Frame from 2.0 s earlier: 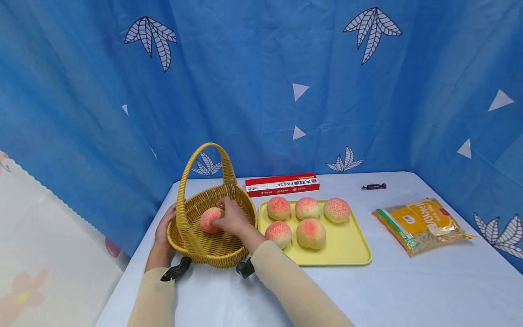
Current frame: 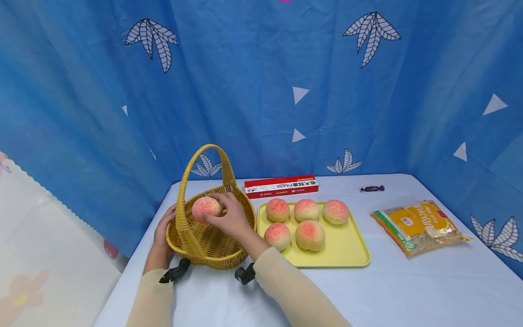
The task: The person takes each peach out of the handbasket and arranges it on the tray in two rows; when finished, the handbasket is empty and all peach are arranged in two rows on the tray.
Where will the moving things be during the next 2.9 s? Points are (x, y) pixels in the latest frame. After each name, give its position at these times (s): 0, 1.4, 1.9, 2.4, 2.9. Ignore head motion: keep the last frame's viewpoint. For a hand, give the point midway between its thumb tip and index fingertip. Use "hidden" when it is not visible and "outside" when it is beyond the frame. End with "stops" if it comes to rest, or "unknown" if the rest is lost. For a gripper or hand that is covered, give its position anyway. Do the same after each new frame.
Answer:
pink peach: (206, 210) (242, 208) (261, 209) (286, 214) (311, 214)
right hand: (202, 206) (243, 202) (261, 206) (288, 211) (313, 208)

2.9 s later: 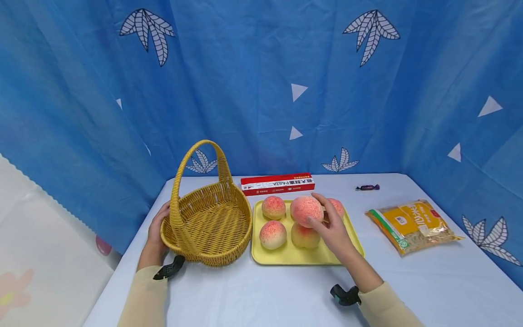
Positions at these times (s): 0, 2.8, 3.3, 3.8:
pink peach: (307, 212) (337, 232) (337, 233) hidden
right hand: (310, 206) (339, 225) (339, 226) unknown

